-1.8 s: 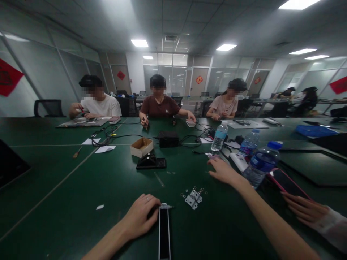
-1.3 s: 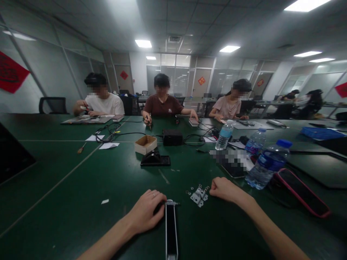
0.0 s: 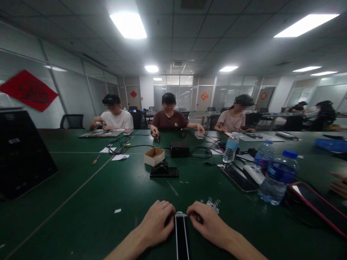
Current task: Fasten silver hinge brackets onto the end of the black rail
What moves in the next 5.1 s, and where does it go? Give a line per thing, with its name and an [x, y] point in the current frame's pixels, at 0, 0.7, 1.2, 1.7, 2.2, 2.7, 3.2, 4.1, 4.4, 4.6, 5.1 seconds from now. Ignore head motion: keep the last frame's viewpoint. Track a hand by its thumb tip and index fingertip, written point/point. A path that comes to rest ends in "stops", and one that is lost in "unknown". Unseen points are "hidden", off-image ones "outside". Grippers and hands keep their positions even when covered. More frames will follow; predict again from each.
right hand: [193, 217]/[187, 218] [192, 220]/[188, 218] [190, 218]/[185, 217] [192, 219]/[185, 217] [191, 216]/[185, 218] [193, 215]/[187, 212] [209, 197]/[206, 198] [190, 216]/[189, 216] [190, 214]/[186, 217] [190, 213]/[186, 217] [192, 212]/[187, 216]

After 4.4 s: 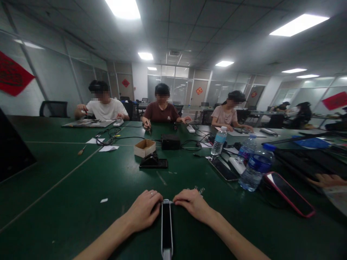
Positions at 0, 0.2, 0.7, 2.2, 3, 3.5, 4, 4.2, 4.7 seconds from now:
small metal washer: hidden hidden hidden hidden [203, 191] [175, 204] [174, 204] hidden hidden
left hand: [158, 205]/[163, 206] [159, 204]/[163, 206] [159, 203]/[163, 206] [139, 177]/[133, 162] [150, 197]/[156, 192] [162, 209]/[167, 205] [158, 200]/[159, 202] [157, 199]/[157, 202] [157, 204]/[157, 206]
right hand: [175, 202]/[172, 204] [176, 200]/[172, 204] [178, 200]/[172, 203] [185, 193]/[181, 189] [204, 191]/[205, 192] [182, 209]/[178, 210] [177, 206]/[175, 207] [179, 206]/[177, 204] [177, 204]/[174, 206]

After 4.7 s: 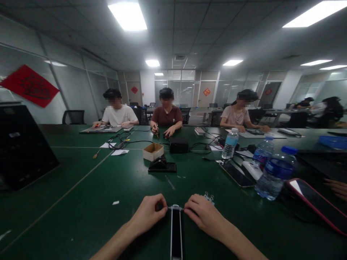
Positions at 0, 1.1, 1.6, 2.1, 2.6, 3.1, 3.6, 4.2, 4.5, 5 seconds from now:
black rail with silver edges: [176, 232] [177, 233] [177, 233] [176, 230] [176, 231] [176, 230] [177, 226] [179, 225] [179, 227] [181, 231]
small metal washer: hidden hidden hidden hidden hidden hidden hidden [211, 198] [210, 201] [175, 211]
left hand: [166, 208]/[167, 211] [166, 207]/[169, 208] [168, 210]/[170, 209] [172, 209]/[174, 210] [170, 210]/[173, 210] [169, 210]/[169, 210] [170, 208]/[170, 209] [169, 209]/[172, 210] [168, 211]/[172, 210] [172, 211]/[175, 210]
right hand: [187, 210]/[184, 212] [186, 210]/[184, 213] [187, 210]/[184, 213] [186, 211]/[183, 212] [184, 212]/[181, 211] [184, 212]/[182, 210] [216, 194]/[212, 194] [213, 199]/[211, 199] [212, 199]/[214, 201] [181, 221]/[177, 225]

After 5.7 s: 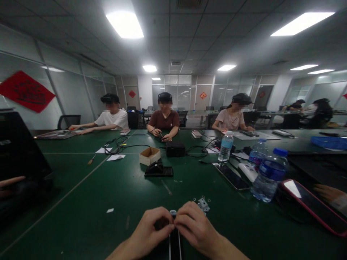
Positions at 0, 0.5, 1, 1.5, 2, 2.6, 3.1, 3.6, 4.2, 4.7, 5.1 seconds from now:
small metal washer: [174, 223] [161, 212] [166, 213] hidden hidden hidden hidden hidden hidden hidden hidden
small metal washer: hidden hidden hidden hidden hidden hidden [200, 195] [175, 213] [164, 213] [167, 213] hidden
left hand: [174, 224]/[172, 227] [159, 215]/[163, 213] [164, 216]/[167, 215] [167, 217]/[169, 214] [167, 216]/[169, 214] [168, 214]/[170, 214] [167, 217]/[169, 214] [172, 215]/[173, 214] [161, 212]/[163, 215] [165, 214]/[165, 217] [167, 215]/[168, 212]
right hand: [178, 222]/[175, 223] [188, 213]/[185, 212] [185, 215]/[183, 215] [185, 216]/[183, 216] [206, 195]/[203, 195] [208, 196]/[203, 195] [202, 194]/[199, 195] [178, 211]/[176, 215] [186, 214]/[183, 212] [185, 215]/[183, 215] [185, 215]/[183, 215]

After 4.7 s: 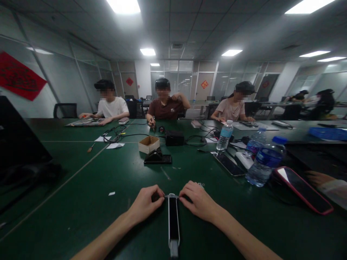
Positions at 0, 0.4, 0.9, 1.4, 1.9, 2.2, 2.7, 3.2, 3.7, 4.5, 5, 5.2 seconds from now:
small metal nut: hidden hidden hidden hidden [203, 184] [204, 184] [181, 192] [172, 198] [172, 204] [162, 198] [163, 197] hidden
left hand: [163, 198]/[163, 200] [164, 198]/[165, 196] [166, 199]/[168, 198] [166, 199]/[168, 198] [166, 198]/[167, 198] [166, 199]/[167, 198] [164, 200]/[166, 196] [167, 200]/[171, 200] [170, 207]/[174, 204] [160, 200]/[161, 198] [162, 200]/[163, 199] [163, 199]/[164, 198]
right hand: [182, 199]/[180, 199] [182, 199]/[180, 199] [182, 198]/[180, 199] [203, 178]/[199, 178] [204, 185]/[203, 185] [204, 181]/[204, 184] [183, 192]/[181, 195] [177, 199]/[173, 202] [175, 202]/[173, 205] [182, 198]/[179, 198] stops

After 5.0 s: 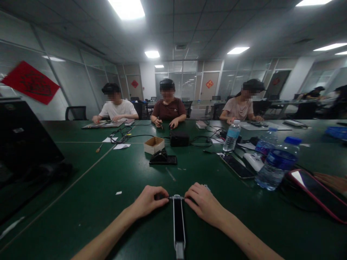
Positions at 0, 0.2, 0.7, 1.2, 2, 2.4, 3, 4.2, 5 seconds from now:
small metal nut: hidden hidden hidden hidden hidden hidden [203, 182] [209, 184] [180, 214]
left hand: [167, 200]/[169, 200] [168, 200]/[170, 199] [169, 198]/[170, 201] [171, 194]/[169, 204] [171, 202]/[172, 197] [170, 200]/[172, 199] [172, 199]/[173, 199] [169, 194]/[169, 189] [179, 216]/[178, 219]
right hand: [188, 200]/[184, 200] [188, 200]/[184, 200] [188, 201]/[185, 201] [188, 201]/[186, 202] [188, 200]/[185, 201] [188, 200]/[185, 201] [204, 184]/[202, 184] [209, 184]/[208, 187] [182, 216]/[185, 210]

